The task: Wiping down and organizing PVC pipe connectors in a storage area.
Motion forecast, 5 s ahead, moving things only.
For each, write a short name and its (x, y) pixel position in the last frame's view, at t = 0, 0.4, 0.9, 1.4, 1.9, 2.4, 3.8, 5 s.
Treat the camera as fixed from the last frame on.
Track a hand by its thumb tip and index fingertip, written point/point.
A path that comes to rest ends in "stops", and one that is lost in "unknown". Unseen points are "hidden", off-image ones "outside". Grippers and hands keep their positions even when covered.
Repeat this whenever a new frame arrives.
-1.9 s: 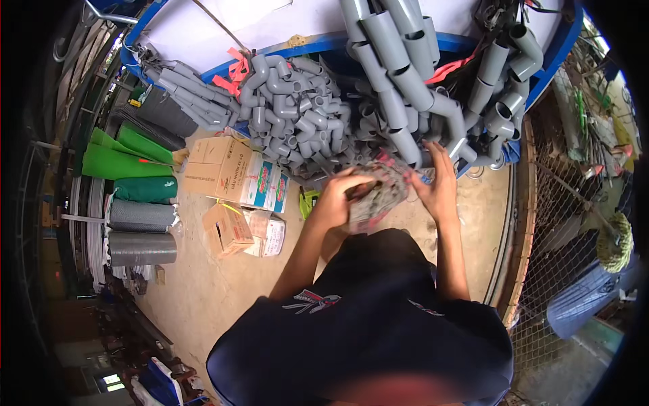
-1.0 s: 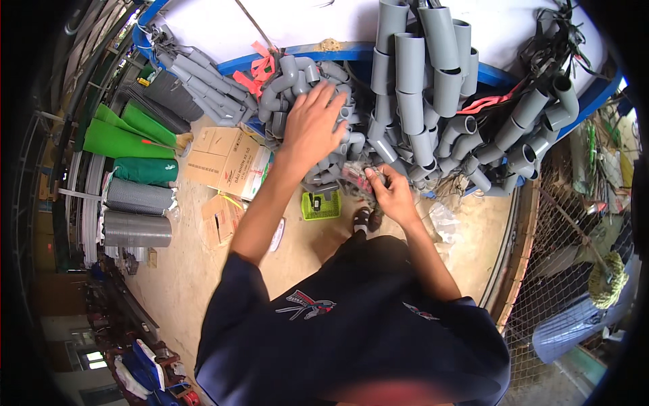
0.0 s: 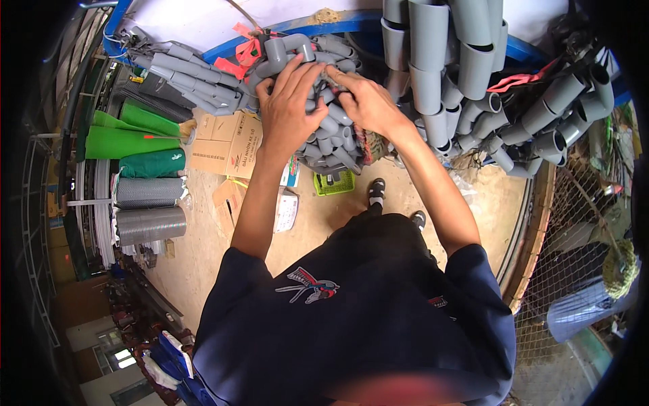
patterned knitted cloth: (369, 142) (350, 127) (361, 157) (362, 160) (345, 142) (359, 77) (326, 184) (295, 151)
bundle of small gray PVC fittings with red ribbon: (312, 104) (311, 99) (307, 97) (307, 94) (302, 89) (309, 101) (300, 94) (317, 97)
left hand: (320, 98)/(324, 67) (311, 110)/(311, 74) (312, 111)/(314, 79) (299, 111)/(304, 79) (297, 112)/(300, 83) (286, 115)/(295, 86) (313, 185)/(311, 174) (282, 142)/(289, 132)
right hand: (343, 93)/(327, 66) (365, 96)/(355, 77) (346, 106)/(325, 78) (315, 126)/(313, 93) (367, 110)/(353, 94) (341, 83)/(358, 64) (333, 120)/(347, 100) (352, 84)/(351, 76)

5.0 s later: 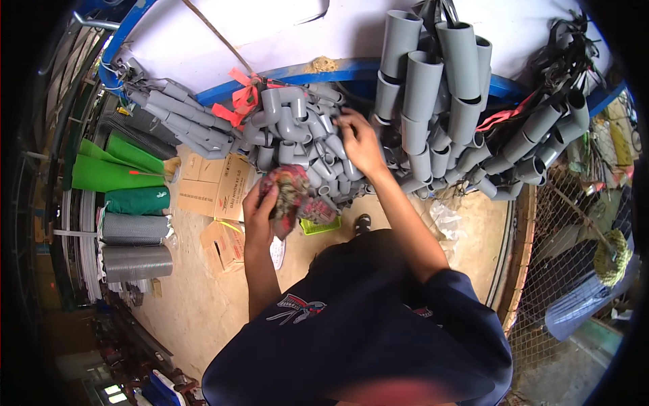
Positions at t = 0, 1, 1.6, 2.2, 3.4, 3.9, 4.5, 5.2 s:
patterned knitted cloth: (291, 197) (325, 139) (356, 145) (330, 189) (321, 180) (265, 189) (248, 182) (331, 112)
bundle of small gray PVC fittings with red ribbon: (306, 140) (280, 131) (289, 132) (299, 130) (302, 128) (300, 145) (290, 147) (302, 147)
left hand: (278, 189)/(284, 178) (315, 133)/(307, 110) (354, 166)/(352, 141) (315, 193)/(323, 171) (313, 166)/(312, 151) (250, 172)/(250, 158) (236, 164)/(235, 156) (340, 133)/(330, 104)
right hand: (341, 128)/(339, 119) (351, 122)/(345, 123) (393, 168)/(363, 155) (396, 159)/(370, 129) (399, 188)/(406, 166) (327, 126)/(336, 102) (345, 139)/(322, 120) (338, 150)/(336, 124)

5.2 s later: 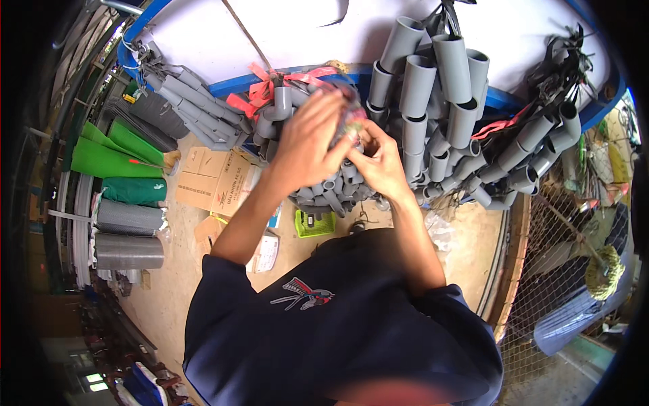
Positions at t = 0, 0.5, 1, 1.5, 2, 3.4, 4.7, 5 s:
patterned knitted cloth: (345, 112) (320, 118) (336, 134) (293, 152) (322, 163) (301, 195) (336, 216) (332, 232)
bundle of small gray PVC fittings with red ribbon: (312, 142) (317, 154) (316, 147) (318, 134) (317, 128) (315, 135) (325, 146) (321, 150)
left hand: (351, 131)/(344, 104) (291, 101)/(297, 93) (324, 134)/(328, 121) (240, 149)/(244, 128) (280, 156)/(293, 134) (260, 170)/(271, 164) (312, 197)/(324, 192) (305, 212)/(315, 203)
right hand: (346, 149)/(346, 125) (350, 159)/(360, 138) (356, 172)/(363, 148) (360, 163)/(363, 146) (363, 161)/(371, 143) (360, 215)/(366, 201) (373, 213)/(368, 207) (406, 182)/(381, 188)

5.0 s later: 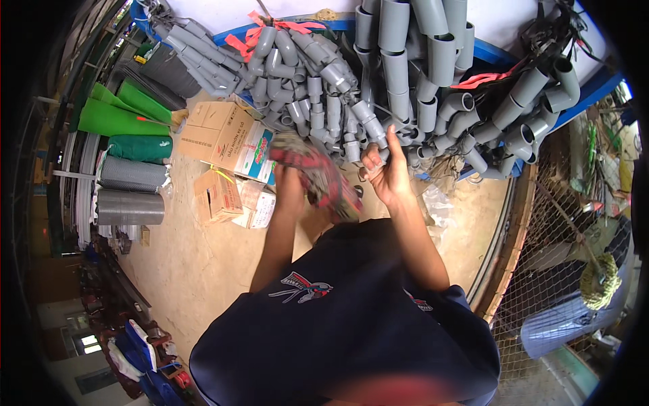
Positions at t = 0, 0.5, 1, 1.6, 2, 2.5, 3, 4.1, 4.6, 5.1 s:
patterned knitted cloth: (316, 175) (331, 122) (338, 120) (321, 121) (349, 119) (323, 126) (278, 106) (336, 73) hidden hidden
bundle of small gray PVC fittings with red ribbon: (309, 89) (300, 86) (300, 85) (294, 77) (299, 77) (294, 67) (297, 63) (285, 69) (288, 67) (298, 68)
left hand: (290, 151)/(303, 146) (324, 110)/(314, 93) (313, 95)/(327, 90) (317, 98)/(327, 93) (348, 112)/(350, 93) (316, 114)/(316, 94) (252, 85)/(249, 79) (326, 65)/(328, 46) (320, 92)/(334, 73) (321, 91)/(338, 76)
right hand: (394, 129)/(369, 133) (368, 133)/(347, 129) (378, 125)/(381, 118) (339, 134)/(343, 129) (354, 141)/(352, 122) (352, 113)/(375, 85) (346, 60)/(344, 68) (342, 71)/(336, 72) (343, 67)/(339, 75) (348, 68)/(337, 78)

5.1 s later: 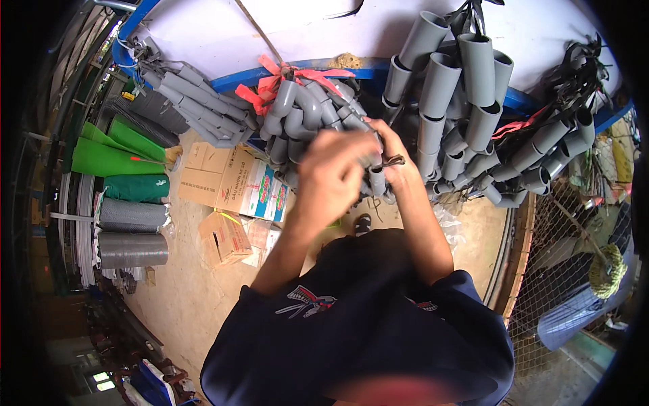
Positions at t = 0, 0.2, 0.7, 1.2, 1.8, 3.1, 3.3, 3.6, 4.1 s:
patterned knitted cloth: hidden hidden (284, 186) (290, 97) (257, 47) (312, 111) (287, 111) (328, 144) (392, 228)
bundle of small gray PVC fittings with red ribbon: (314, 122) (300, 132) (309, 129) (321, 149) (316, 145) (311, 145) (327, 148) (333, 143) (323, 140)
left hand: (352, 158)/(372, 143) (351, 140)/(365, 125) (214, 182)/(220, 164) (317, 109)/(322, 90) (199, 72)/(173, 53) (350, 123)/(353, 105) (329, 115)/(328, 86) (317, 158)/(329, 153) (362, 188)/(368, 177)
right hand: (367, 118)/(354, 127) (367, 113)/(349, 121) (372, 140)/(382, 120) (364, 134)/(365, 117) (388, 150)/(389, 133) (346, 97)/(339, 103) (343, 100)/(331, 100) (338, 103)/(330, 97) (402, 238)/(402, 231)

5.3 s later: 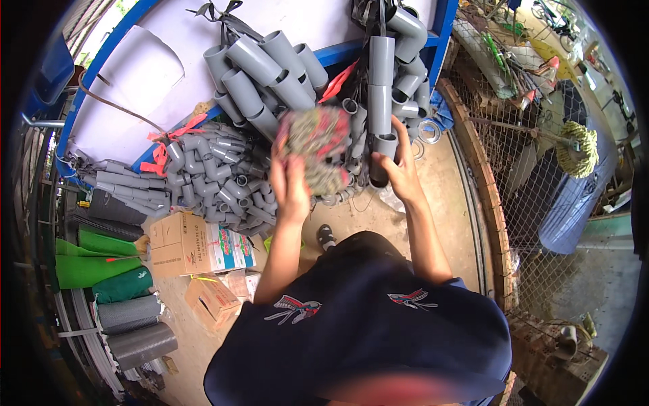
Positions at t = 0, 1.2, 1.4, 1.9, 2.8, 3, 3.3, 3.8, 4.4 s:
patterned knitted cloth: (316, 147) (364, 111) (386, 140) (373, 123) (340, 157) (307, 170) (313, 208) (259, 231) (315, 169)
bundle of large gray PVC elbows and couplings: (393, 86) (404, 90) (406, 82) (398, 81) (392, 78) (387, 80) stops
bundle of large gray PVC couplings: (266, 86) (266, 86) (266, 86) (266, 86) (266, 86) (266, 86) (266, 86) (266, 86) (260, 109)
left hand: (296, 154)/(288, 122) (356, 112)/(357, 94) (383, 162)/(388, 144) (394, 158)/(408, 148) (324, 147)/(321, 124) (273, 166)/(267, 148) (295, 191)/(293, 184) (213, 230)/(228, 217) (326, 188)/(319, 161)
right hand: (379, 153)/(385, 119) (387, 168)/(394, 130) (397, 159)/(410, 127) (387, 158)/(404, 120) (377, 149)/(394, 117) (399, 116)/(409, 97) (322, 218)/(316, 177) (332, 149)/(336, 133) (327, 197)/(317, 171)

